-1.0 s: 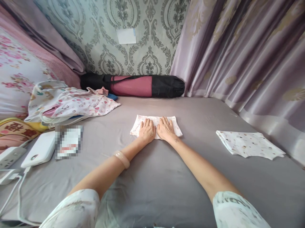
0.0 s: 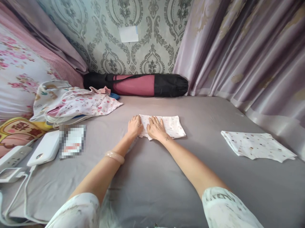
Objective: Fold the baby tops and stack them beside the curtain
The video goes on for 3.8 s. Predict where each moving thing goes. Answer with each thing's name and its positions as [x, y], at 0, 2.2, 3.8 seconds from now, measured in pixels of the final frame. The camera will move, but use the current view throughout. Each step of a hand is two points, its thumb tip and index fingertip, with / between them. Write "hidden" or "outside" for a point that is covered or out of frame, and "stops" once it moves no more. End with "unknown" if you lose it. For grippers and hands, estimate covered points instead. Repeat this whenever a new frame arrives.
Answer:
folded pale patterned baby top: [160, 127] [197, 134] [249, 144]
left hand: [140, 121]/[141, 117] [181, 122]/[176, 124] [230, 142]/[226, 136]
right hand: [148, 125]/[149, 118] [223, 129]/[223, 128] [288, 143]/[284, 143]

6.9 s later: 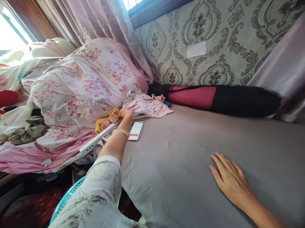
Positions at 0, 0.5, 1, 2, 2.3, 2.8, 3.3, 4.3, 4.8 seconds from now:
pink-trimmed heart-print baby top: [150, 106] [153, 107] [167, 113] [256, 154] [273, 171] [285, 180] [250, 147] [240, 104] [236, 112]
left hand: [133, 110]/[129, 108] [140, 102]/[138, 103] unknown
right hand: [212, 168]/[211, 157] [212, 168]/[211, 157] [212, 168]/[210, 157] outside outside outside outside/[296, 132] unknown

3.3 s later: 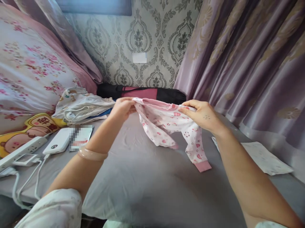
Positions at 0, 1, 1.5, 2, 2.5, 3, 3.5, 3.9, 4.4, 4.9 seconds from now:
pink-trimmed heart-print baby top: [169, 122] [159, 96] [161, 102] [166, 107] [165, 105] [167, 116] [154, 158] [153, 156] [152, 145] [151, 143]
left hand: [141, 101]/[139, 101] [131, 66]/[129, 66] [140, 74]/[137, 74] [139, 73]/[139, 75] [140, 76]/[141, 77] [111, 67]/[114, 64] [140, 119]/[140, 121] [141, 121]/[140, 122] [142, 116]/[140, 116] [146, 115]/[145, 115]
right hand: [179, 108]/[180, 108] [206, 77]/[206, 78] [200, 73]/[200, 75] [198, 73]/[200, 78] [200, 76]/[200, 81] [239, 75]/[233, 76] [179, 122]/[179, 124] [173, 125]/[175, 126] [169, 120]/[171, 121] [166, 116]/[166, 117]

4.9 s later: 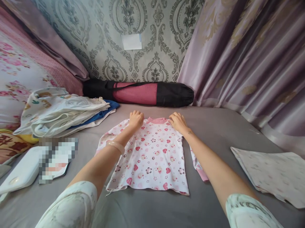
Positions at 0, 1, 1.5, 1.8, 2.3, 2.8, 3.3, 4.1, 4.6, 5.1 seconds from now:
left hand: [144, 119]/[143, 119] [171, 127]/[174, 126] [178, 129]/[179, 125] [180, 131]/[180, 125] [185, 135]/[181, 125] [185, 135]/[182, 126] [185, 135]/[181, 125] [149, 134]/[149, 125] [105, 142]/[98, 141] [107, 147]/[98, 149]
right hand: [169, 120]/[169, 120] [203, 161]/[210, 164] [214, 152]/[216, 149] [227, 136]/[226, 131] [223, 133]/[222, 130] [214, 130]/[211, 127] [190, 131]/[190, 126] [202, 131]/[204, 128] [158, 125]/[162, 120] [140, 126]/[138, 122]

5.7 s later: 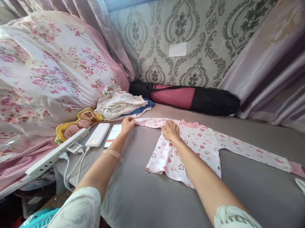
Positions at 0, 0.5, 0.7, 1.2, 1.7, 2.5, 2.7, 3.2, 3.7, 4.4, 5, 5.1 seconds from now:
left hand: [134, 120]/[134, 119] [135, 115]/[133, 116] [135, 113]/[132, 113] [131, 112]/[132, 110] [166, 121]/[168, 117] [175, 124]/[174, 119] [167, 126]/[165, 122] [156, 156]/[151, 156] [153, 159]/[147, 153] [173, 152]/[174, 145] [174, 148]/[173, 141] [176, 147]/[174, 143]
right hand: [164, 125]/[166, 121] [166, 122]/[167, 120] [166, 122]/[167, 120] [162, 123]/[166, 118] [175, 122]/[177, 117] [199, 132]/[200, 125] [215, 136]/[212, 133] [217, 185]/[225, 199] [220, 191]/[234, 204] [196, 161]/[197, 150] [193, 159]/[197, 149] [193, 160]/[197, 149]

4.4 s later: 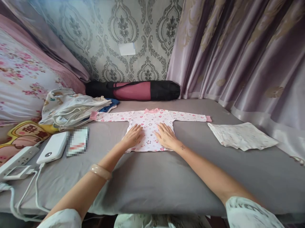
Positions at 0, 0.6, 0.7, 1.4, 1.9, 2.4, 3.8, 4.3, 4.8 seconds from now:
left hand: [141, 134]/[142, 129] [143, 132]/[141, 127] [143, 130]/[142, 128] [152, 126]/[149, 121] stops
right hand: [157, 132]/[158, 126] [156, 133]/[159, 126] [156, 133]/[159, 126] [165, 117]/[167, 113] [155, 115]/[155, 111] [151, 114]/[151, 109] [192, 111]/[192, 108] [203, 118]/[206, 116] [201, 115]/[202, 114]

